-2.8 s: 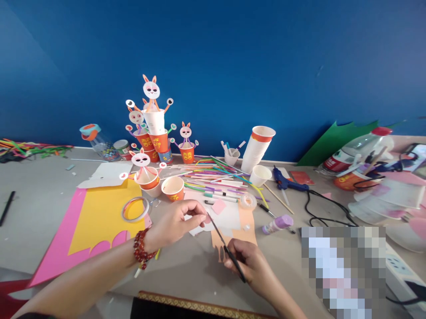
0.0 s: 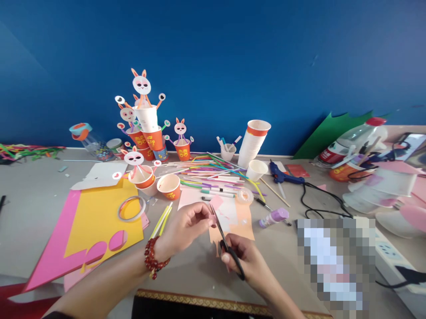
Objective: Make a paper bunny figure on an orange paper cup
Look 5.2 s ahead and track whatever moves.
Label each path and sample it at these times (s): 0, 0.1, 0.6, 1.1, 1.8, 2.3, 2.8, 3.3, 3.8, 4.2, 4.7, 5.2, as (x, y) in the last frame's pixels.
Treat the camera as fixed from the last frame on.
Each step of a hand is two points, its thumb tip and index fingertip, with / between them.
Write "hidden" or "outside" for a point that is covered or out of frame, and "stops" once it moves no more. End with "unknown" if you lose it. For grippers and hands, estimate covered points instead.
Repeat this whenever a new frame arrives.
black-handled scissors: (226, 244) (226, 244) (226, 244) (227, 244) (227, 243) (227, 244) (227, 243) (228, 244) (228, 243) (243, 227) (243, 219) (231, 237)
small pink paper piece: (212, 215) (212, 215) (211, 215) (211, 214) (210, 215) (209, 214) (209, 213) (208, 213) (209, 212) (215, 218) (219, 224) (216, 219)
left hand: (216, 219)/(212, 224) (216, 218)/(212, 224) (214, 220)/(211, 223) (213, 219)/(212, 222) (212, 217)/(211, 220) (212, 216)/(209, 219) (211, 213)/(208, 217) (210, 213)/(208, 217) (209, 211)/(208, 215) (214, 217)/(212, 221) (218, 220)/(218, 226) (215, 218)/(212, 224)
right hand: (221, 255)/(230, 258) (221, 255)/(231, 258) (220, 255)/(233, 257) (221, 255)/(235, 256) (221, 255)/(238, 257) (219, 254)/(238, 256) (218, 256)/(237, 256) (218, 255)/(238, 257) (219, 254)/(240, 256) (226, 234)/(231, 230) (222, 223)/(227, 222) (221, 243)/(227, 245)

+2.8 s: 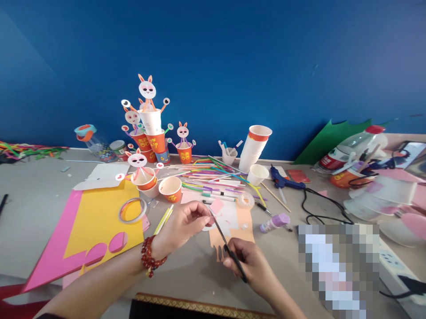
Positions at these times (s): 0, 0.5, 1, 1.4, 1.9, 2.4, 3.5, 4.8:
black-handled scissors: (228, 247) (229, 248) (229, 247) (244, 231) (245, 223) (233, 241) (230, 253) (242, 242)
small pink paper piece: (210, 216) (210, 216) (211, 215) (216, 222) (220, 228) (218, 223) (216, 225) (212, 223)
left hand: (213, 217)/(210, 221) (211, 216)/(210, 220) (211, 214)/(210, 218) (216, 221)/(213, 225) (219, 223)/(219, 230) (217, 222)/(214, 228) (218, 226)/(213, 230) (213, 220)/(212, 227)
right hand: (219, 260)/(238, 261) (219, 259)/(239, 262) (220, 258)/(241, 261) (227, 238)/(232, 234) (224, 227)/(228, 226) (222, 247)/(228, 249) (224, 265)/(233, 268) (252, 251)/(246, 243)

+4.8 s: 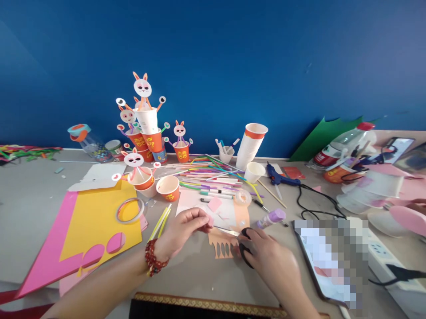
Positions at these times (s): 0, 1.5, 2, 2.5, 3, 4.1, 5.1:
black-handled scissors: (240, 238) (230, 248) stops
purple glue stick: (266, 221) (266, 221) (266, 221) (260, 214) (272, 221) (233, 213) (225, 221)
purple glue stick cap: (279, 214) (279, 214) (279, 214) (254, 208) (263, 220) (270, 214) (270, 214)
left hand: (211, 217)/(210, 224) (214, 222)/(212, 233) (208, 216)/(204, 226) (208, 217)/(204, 226) (210, 219)/(206, 230) (209, 217)/(206, 227) (206, 219)/(209, 224)
right hand: (249, 247)/(244, 239) (211, 228)/(216, 237) (274, 224)/(284, 212) (255, 214)/(255, 209) (271, 222)/(270, 206) (230, 214)/(232, 210) (222, 225)/(221, 218)

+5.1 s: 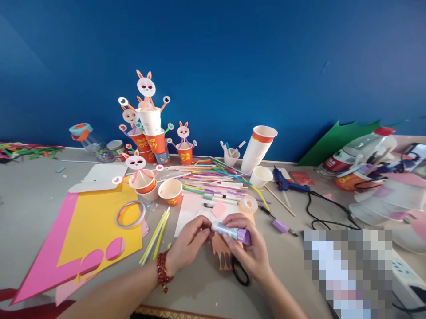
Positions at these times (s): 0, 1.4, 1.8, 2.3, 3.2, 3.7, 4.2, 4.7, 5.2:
purple glue stick: (232, 232) (233, 228) (233, 231) (232, 230) (230, 235) (226, 240) (248, 225) (239, 252) (231, 253)
small pink paper piece: (211, 230) (212, 230) (211, 232) (210, 232) (211, 232) (209, 232) (211, 228) (202, 226) (202, 226)
left hand: (210, 228)/(213, 233) (211, 230)/(218, 224) (210, 229)/(218, 225) (209, 229)/(217, 227) (212, 227)/(217, 230) (211, 227)/(212, 234) (209, 223)/(212, 231) (199, 217)/(201, 217) (198, 219)/(201, 216)
right hand: (228, 236)/(227, 228) (230, 230)/(230, 224) (230, 232)/(229, 225) (228, 231)/(228, 226) (226, 236)/(224, 230) (222, 241)/(219, 236) (246, 216)/(246, 221) (227, 240)/(212, 229) (220, 244)/(205, 233)

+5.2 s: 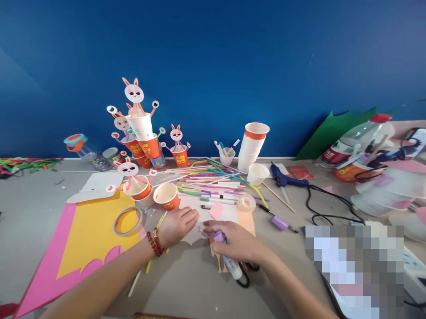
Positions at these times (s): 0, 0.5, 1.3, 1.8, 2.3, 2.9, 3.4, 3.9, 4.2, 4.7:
purple glue stick: (228, 255) (229, 255) (228, 253) (229, 252) (228, 251) (233, 230) stops
left hand: (195, 221)/(199, 218) (197, 222)/(200, 219) (190, 224)/(202, 218) (188, 228)/(200, 221) (191, 227)/(202, 218) (212, 238)/(211, 236) stops
right hand: (217, 247)/(202, 236) (218, 247)/(204, 237) (218, 245)/(204, 235) (218, 244)/(204, 234) (218, 244)/(204, 235) (224, 215)/(220, 218) stops

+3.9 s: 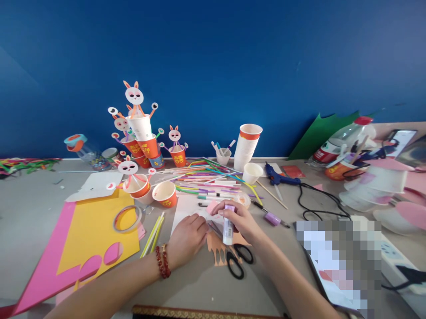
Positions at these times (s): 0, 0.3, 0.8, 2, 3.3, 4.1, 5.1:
purple glue stick: (228, 224) (228, 225) (228, 224) (228, 225) (235, 229) (228, 226) (225, 226)
small pink paper piece: hidden hidden hidden (205, 228) (209, 216) (206, 207) (206, 209)
left hand: (207, 233)/(208, 232) (208, 233)/(208, 233) (207, 231)/(208, 232) (205, 229)/(205, 233) (209, 215)/(209, 220) (201, 220)/(211, 211) (201, 220)/(209, 214)
right hand: (219, 211)/(214, 214) (219, 211)/(214, 214) (219, 211)/(215, 214) (219, 212)/(217, 216) (233, 227)/(231, 224) (220, 225)/(223, 219) (219, 224)/(219, 221)

